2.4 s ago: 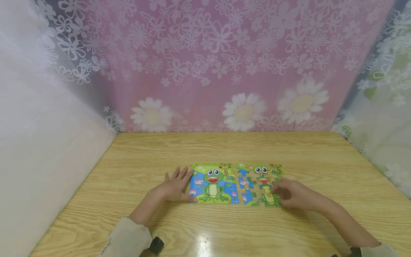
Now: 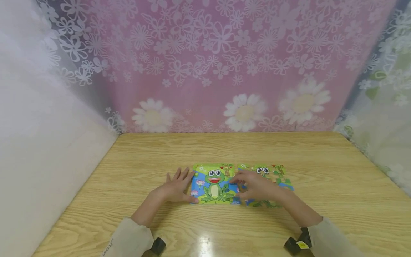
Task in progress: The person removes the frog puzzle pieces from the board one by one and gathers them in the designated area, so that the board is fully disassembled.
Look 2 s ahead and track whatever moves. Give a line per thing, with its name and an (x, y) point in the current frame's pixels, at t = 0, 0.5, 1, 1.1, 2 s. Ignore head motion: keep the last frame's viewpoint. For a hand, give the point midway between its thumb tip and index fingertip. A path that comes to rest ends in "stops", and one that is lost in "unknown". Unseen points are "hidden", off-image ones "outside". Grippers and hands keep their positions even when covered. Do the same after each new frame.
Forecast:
blue corner puzzle piece with frog leg: (232, 192) (258, 187) (285, 190) (288, 192) (292, 199)
right hand: (237, 190) (265, 187) (290, 193) (294, 195) (298, 201)

